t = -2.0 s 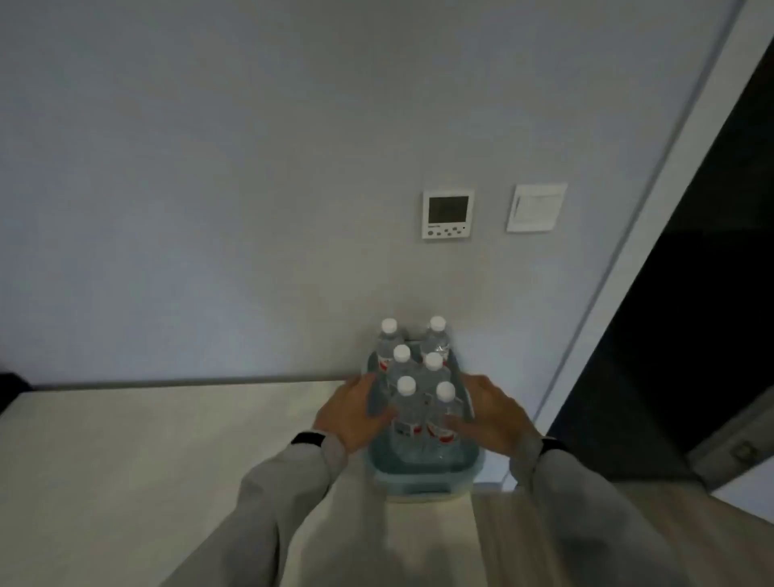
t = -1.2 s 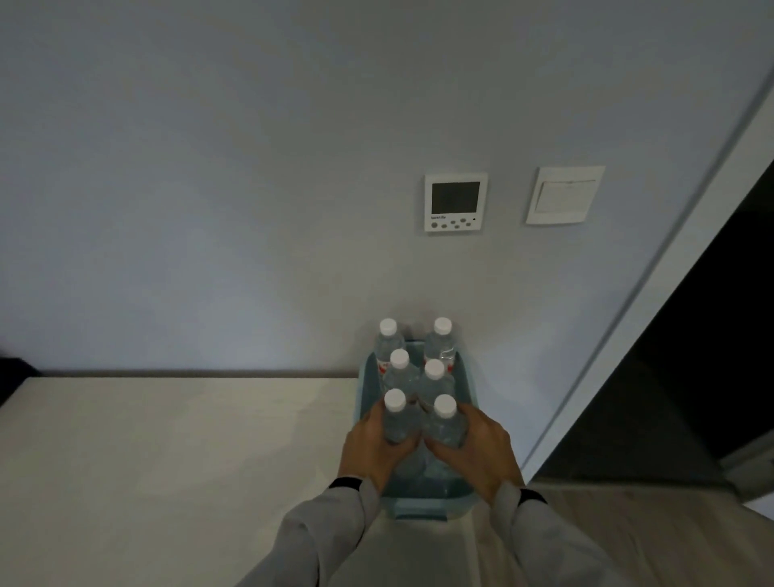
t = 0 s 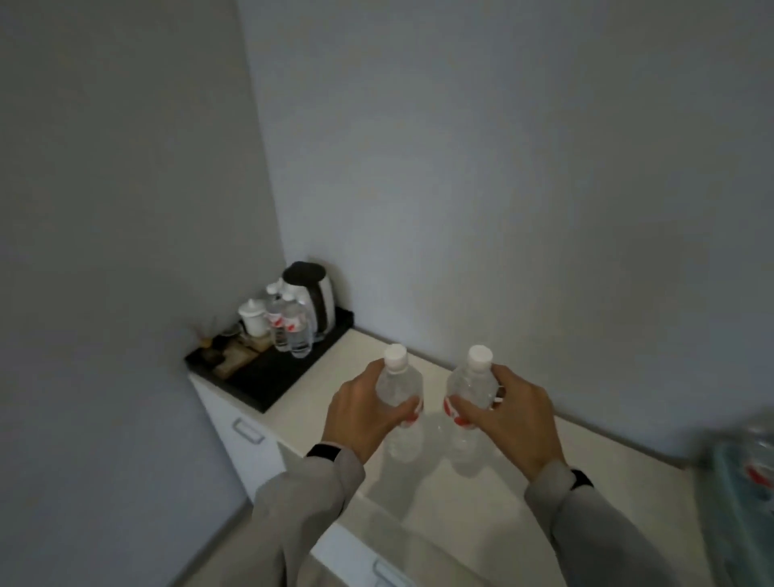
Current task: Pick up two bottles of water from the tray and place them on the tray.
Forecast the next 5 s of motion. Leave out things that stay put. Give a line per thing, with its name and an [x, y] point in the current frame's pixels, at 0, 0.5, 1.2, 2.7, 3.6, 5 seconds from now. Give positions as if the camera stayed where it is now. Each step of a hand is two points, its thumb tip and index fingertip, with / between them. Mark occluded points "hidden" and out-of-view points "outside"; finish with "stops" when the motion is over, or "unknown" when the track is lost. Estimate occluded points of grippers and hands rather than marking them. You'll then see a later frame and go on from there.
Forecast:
clear water bottle with white cap and red label: [400, 401] [264, 313] [237, 291] [249, 319] stops
clear water bottle with white cap and red label: [469, 403] [305, 311] [257, 296] [262, 324] stops
left hand: [420, 402]/[397, 363] [278, 311]/[266, 288] [248, 296]/[253, 280] [248, 326]/[259, 309] [256, 322]/[261, 305] [257, 319]/[260, 303]
right hand: [453, 405]/[471, 380] [296, 315]/[311, 301] [253, 296]/[277, 291] [259, 325]/[280, 318] [257, 321]/[279, 313] [258, 320]/[277, 313]

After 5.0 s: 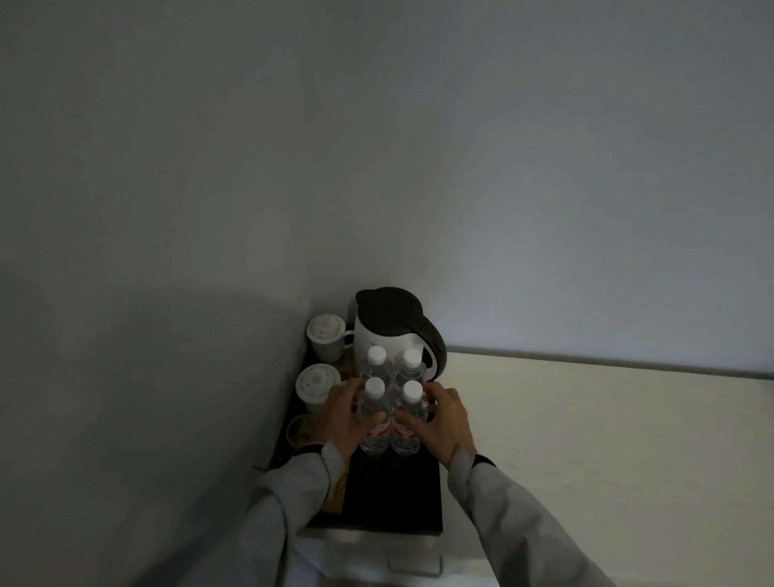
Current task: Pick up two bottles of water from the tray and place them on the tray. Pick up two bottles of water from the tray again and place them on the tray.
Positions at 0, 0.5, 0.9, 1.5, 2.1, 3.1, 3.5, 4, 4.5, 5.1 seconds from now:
clear water bottle with white cap and red label: [374, 418] [373, 417] [373, 418] [371, 418] [371, 418] [372, 417] [388, 426] stops
left hand: [388, 412]/[373, 383] [384, 412]/[371, 385] [385, 413]/[371, 382] [382, 414]/[370, 386] [380, 416]/[367, 385] [380, 416]/[367, 386] [387, 399]/[376, 371] [567, 386]/[557, 316] outside outside
right hand: [396, 416]/[413, 391] [394, 413]/[413, 390] [395, 416]/[415, 391] [393, 415]/[410, 391] [394, 417]/[413, 390] [395, 416]/[414, 392] [401, 404]/[420, 381] [620, 399]/[648, 340] outside outside

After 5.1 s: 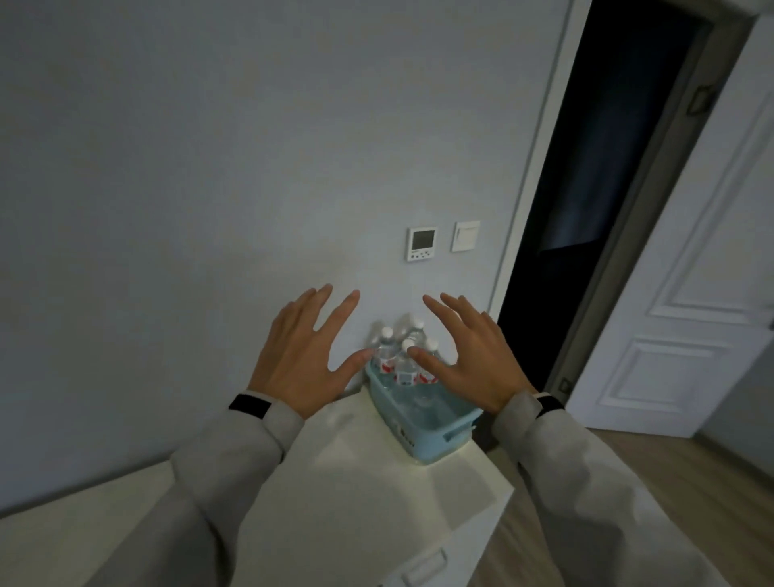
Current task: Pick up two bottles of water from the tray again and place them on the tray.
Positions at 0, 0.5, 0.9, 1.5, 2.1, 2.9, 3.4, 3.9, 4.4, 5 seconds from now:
clear water bottle with white cap and red label: [406, 369] [406, 369] [406, 369] [411, 366] [413, 366] [332, 416] outside outside outside outside
clear water bottle with white cap and red label: [428, 368] [428, 368] [428, 368] [431, 365] [437, 358] [379, 384] outside outside outside outside
left hand: [366, 349]/[351, 293] [438, 328]/[417, 293] [427, 357]/[402, 337] [430, 360]/[405, 348] [433, 359]/[406, 351] [362, 404]/[315, 388] outside outside outside outside
right hand: [413, 347]/[428, 294] [467, 321]/[467, 286] [456, 346]/[449, 322] [430, 364]/[425, 343] [437, 358]/[434, 336] [383, 391]/[372, 353] outside/[59, 574] outside outside outside

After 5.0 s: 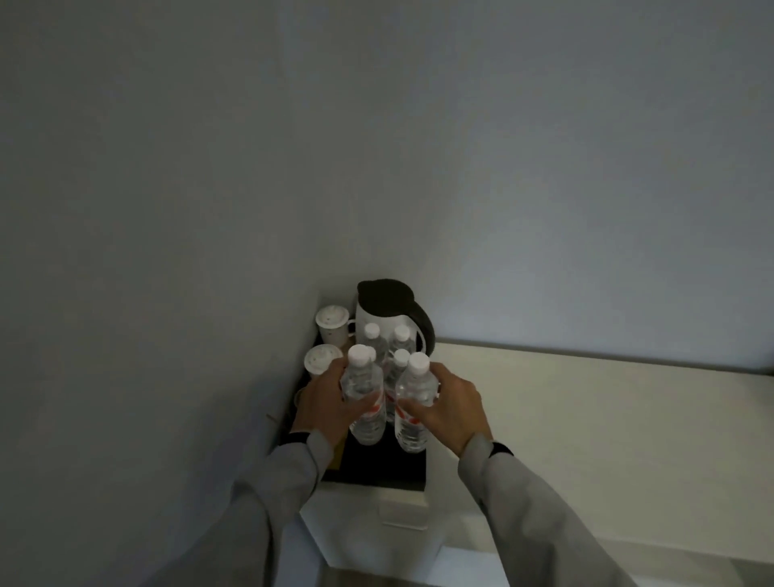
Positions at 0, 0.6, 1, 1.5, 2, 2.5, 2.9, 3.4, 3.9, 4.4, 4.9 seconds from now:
clear water bottle with white cap and red label: [364, 396] [359, 405] [360, 405] [362, 414] stops
clear water bottle with white cap and red label: [414, 403] [397, 408] [395, 412] [396, 417] [397, 421] [393, 416] stops
left hand: [382, 395]/[363, 365] [376, 403]/[358, 376] [380, 405]/[365, 373] [379, 415]/[361, 388] [372, 412]/[366, 377] [365, 410]/[359, 378] [366, 410]/[360, 375] [364, 413]/[359, 376] [365, 411]/[357, 376] [364, 408]/[356, 376] [367, 404]/[359, 375]
right hand: [399, 400]/[414, 369] [382, 400]/[401, 387] [381, 410]/[398, 391] [378, 418]/[401, 391] [383, 420]/[401, 392] [380, 414]/[392, 388] [385, 409]/[394, 383] [385, 413]/[400, 382] [383, 407]/[395, 380] stops

